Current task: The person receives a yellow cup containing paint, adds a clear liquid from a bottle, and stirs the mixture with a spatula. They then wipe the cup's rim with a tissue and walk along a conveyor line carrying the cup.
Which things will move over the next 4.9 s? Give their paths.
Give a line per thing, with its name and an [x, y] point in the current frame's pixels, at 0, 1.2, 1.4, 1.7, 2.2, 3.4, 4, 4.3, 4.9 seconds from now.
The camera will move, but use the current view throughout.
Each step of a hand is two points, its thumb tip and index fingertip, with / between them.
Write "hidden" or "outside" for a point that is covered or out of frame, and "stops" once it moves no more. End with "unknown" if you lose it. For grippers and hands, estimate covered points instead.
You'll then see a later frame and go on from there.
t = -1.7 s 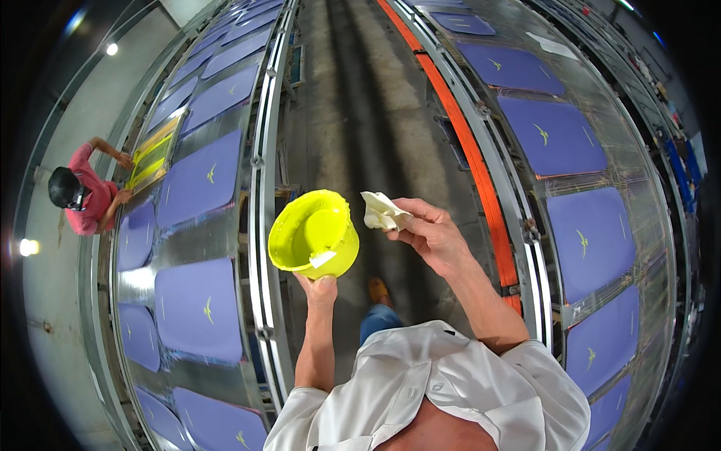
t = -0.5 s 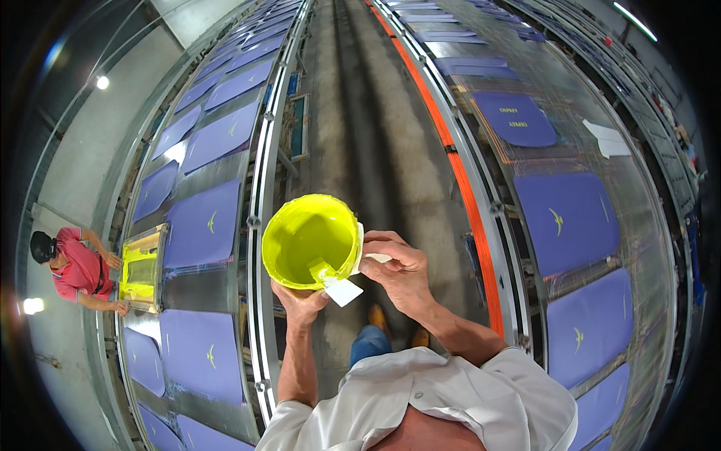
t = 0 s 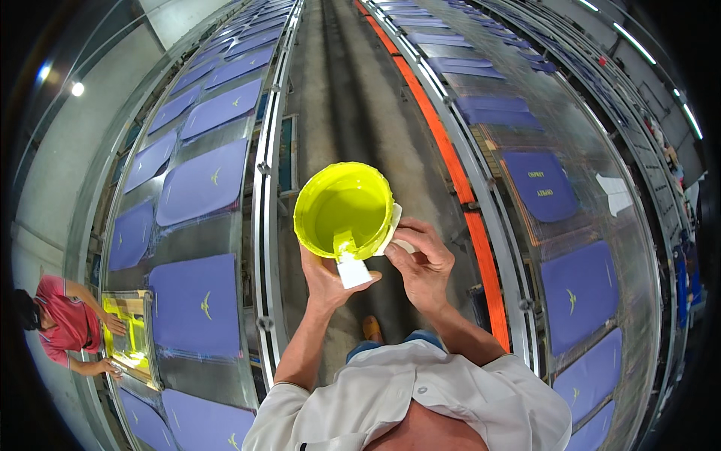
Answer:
yellow paint cup with spatula: [344, 212] [316, 46] [309, 37] [310, 31] [322, 16] outside outside outside outside
crumpled white tissue: [390, 228] [338, 43] [330, 30] [329, 28] [337, 15] [328, 4] outside outside outside
left hand: [375, 274]/[325, 218] [322, 51]/[312, 49] [313, 41]/[303, 40] [315, 34]/[305, 34] [329, 19]/[318, 19] outside/[316, 2] outside/[322, 3] outside outside
right hand: [387, 249]/[392, 232] [341, 47]/[340, 43] [332, 32]/[330, 30] [329, 26]/[323, 28] [335, 15]/[329, 16] [327, 3]/[323, 4] outside outside outside

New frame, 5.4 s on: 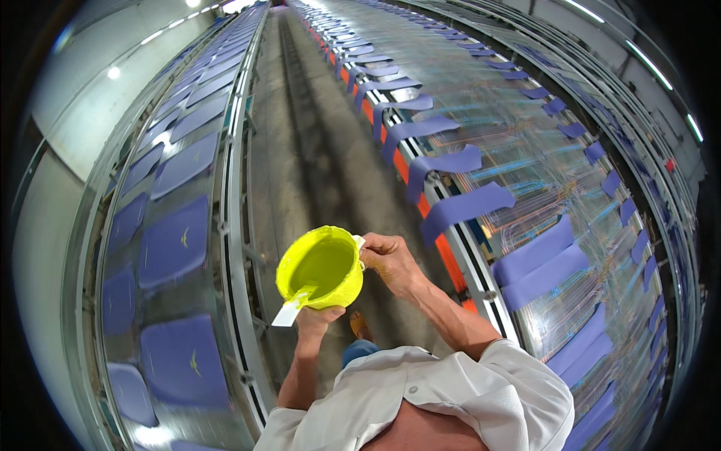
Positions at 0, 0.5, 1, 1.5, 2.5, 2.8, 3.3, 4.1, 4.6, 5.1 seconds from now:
yellow paint cup with spatula: [320, 268] [282, 171] [290, 110] [290, 88] [274, 48] [278, 43] [270, 36] [272, 27] [269, 21] [270, 17]
crumpled white tissue: [359, 245] [327, 148] [311, 98] [307, 73] [291, 44] hidden hidden hidden [276, 21] [284, 14]
left hand: [341, 306]/[310, 265] [296, 193]/[287, 179] [304, 120]/[291, 115] [299, 97]/[289, 92] [281, 49]/[268, 52] [283, 45]/[276, 47] [275, 37]/[271, 39] [277, 27]/[275, 29] [272, 20]/[267, 25] [275, 17]/[269, 19]
right hand: [355, 254]/[350, 253] [306, 162]/[300, 160] [314, 100]/[308, 100] [310, 72]/[306, 73] [294, 43]/[291, 44] [288, 42]/[286, 43] [276, 34]/[275, 34] [276, 28]/[275, 28] [277, 20]/[275, 22] [286, 14]/[285, 13]

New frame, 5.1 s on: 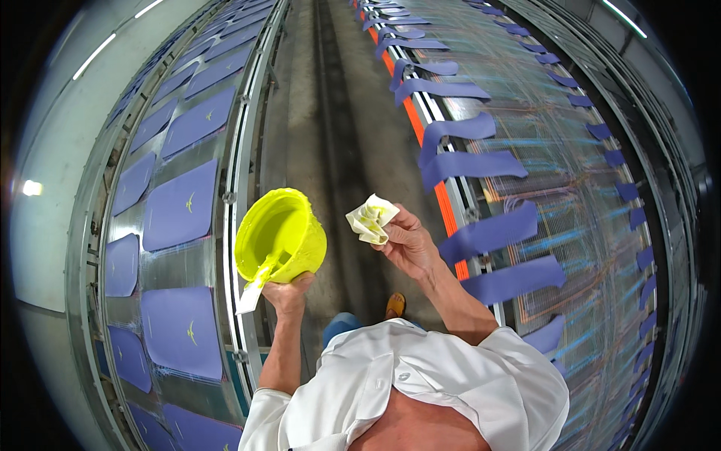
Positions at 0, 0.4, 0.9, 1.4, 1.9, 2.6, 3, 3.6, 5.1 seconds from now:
yellow paint cup with spatula: [279, 236] [290, 137] [280, 74] [290, 38] [287, 25] [290, 5] outside outside outside
crumpled white tissue: [372, 219] [339, 123] [309, 62] [314, 32] [305, 23] [304, 1] outside outside outside
left hand: [310, 269]/[271, 243] [307, 158]/[279, 141] [293, 86]/[282, 78] [304, 41]/[290, 42] [296, 28]/[284, 27] [297, 5]/[288, 9] outside outside outside
right hand: [388, 227]/[380, 206] [346, 127]/[343, 118] [308, 68]/[304, 64] [314, 35]/[310, 33] [306, 24]/[302, 23] [304, 2]/[301, 2] outside outside outside

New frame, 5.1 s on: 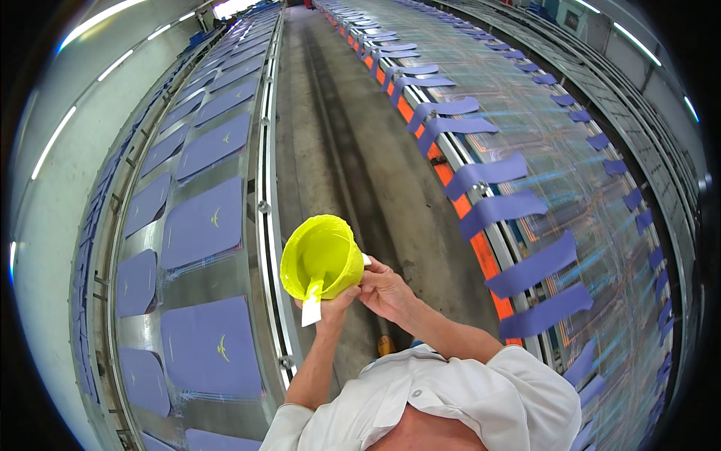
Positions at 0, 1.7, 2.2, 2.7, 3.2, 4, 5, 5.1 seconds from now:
yellow paint cup with spatula: [322, 258] [261, 22] [264, 22] [262, 24] [272, 18] [270, 21] [282, 14] [282, 13]
crumpled white tissue: [366, 260] [273, 29] [288, 18] [279, 20] [280, 19] [282, 16] [295, 10] [292, 9]
left hand: [353, 284]/[323, 261] [261, 23]/[259, 26] [266, 23]/[260, 24] [261, 24]/[259, 25] [270, 18]/[269, 17] [267, 21]/[268, 21] [280, 13]/[281, 13] [279, 13]/[282, 13]
right hand: [359, 270]/[350, 255] [273, 28]/[269, 29] [290, 17]/[286, 18] [278, 20]/[278, 20] [281, 19]/[278, 19] [284, 17]/[282, 16] [296, 10]/[295, 10] [294, 9]/[293, 9]

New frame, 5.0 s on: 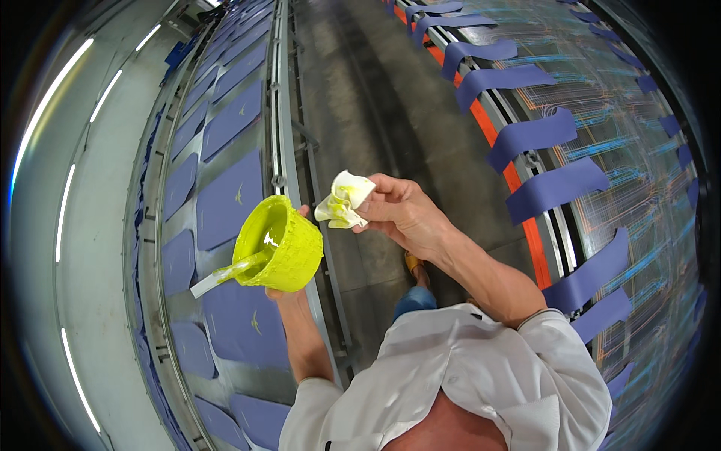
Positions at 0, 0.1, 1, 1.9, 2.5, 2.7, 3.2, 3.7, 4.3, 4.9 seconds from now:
yellow paint cup with spatula: [278, 245] [271, 210] [281, 67] [278, 20] [276, 5] [279, 3] outside outside outside outside
crumpled white tissue: [345, 200] [322, 172] [340, 29] [358, 13] outside outside outside outside outside outside
left hand: [269, 295]/[269, 210] [259, 258]/[269, 179] [278, 77]/[273, 70] [282, 20]/[271, 27] [280, 4]/[270, 11] [281, 2]/[274, 8] outside/[275, 0] outside outside outside
right hand: [358, 206]/[347, 196] [336, 176]/[326, 167] [350, 31]/[346, 25] [360, 13]/[360, 10] outside outside outside outside outside outside

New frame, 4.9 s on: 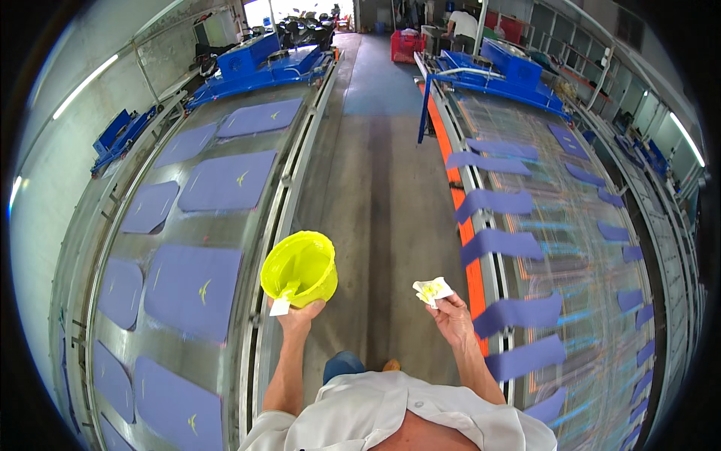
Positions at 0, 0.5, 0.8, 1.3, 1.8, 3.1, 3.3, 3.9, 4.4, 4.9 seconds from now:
yellow paint cup with spatula: [300, 269] [330, 133] [338, 104] [366, 64] [384, 49] [452, 51] [456, 55] stops
crumpled white tissue: [431, 291] [425, 189] [415, 150] [417, 103] [418, 80] [443, 68] [443, 67] [445, 66] [444, 66] [435, 60]
left hand: [321, 299]/[294, 272] [339, 164]/[323, 149] [342, 126]/[326, 120] [366, 81]/[353, 79] [384, 61]/[379, 59] [454, 59]/[451, 55] [458, 62]/[454, 58] [460, 70]/[454, 61] [441, 67]/[443, 59] [400, 41]/[410, 47]
right hand: [438, 299]/[438, 288] [427, 195]/[429, 187] [415, 151]/[417, 147] [419, 104]/[419, 103] [419, 82]/[421, 80] [441, 68]/[446, 69] [441, 66]/[445, 67] [444, 66]/[446, 66] [443, 65]/[447, 66] [435, 60]/[437, 60]

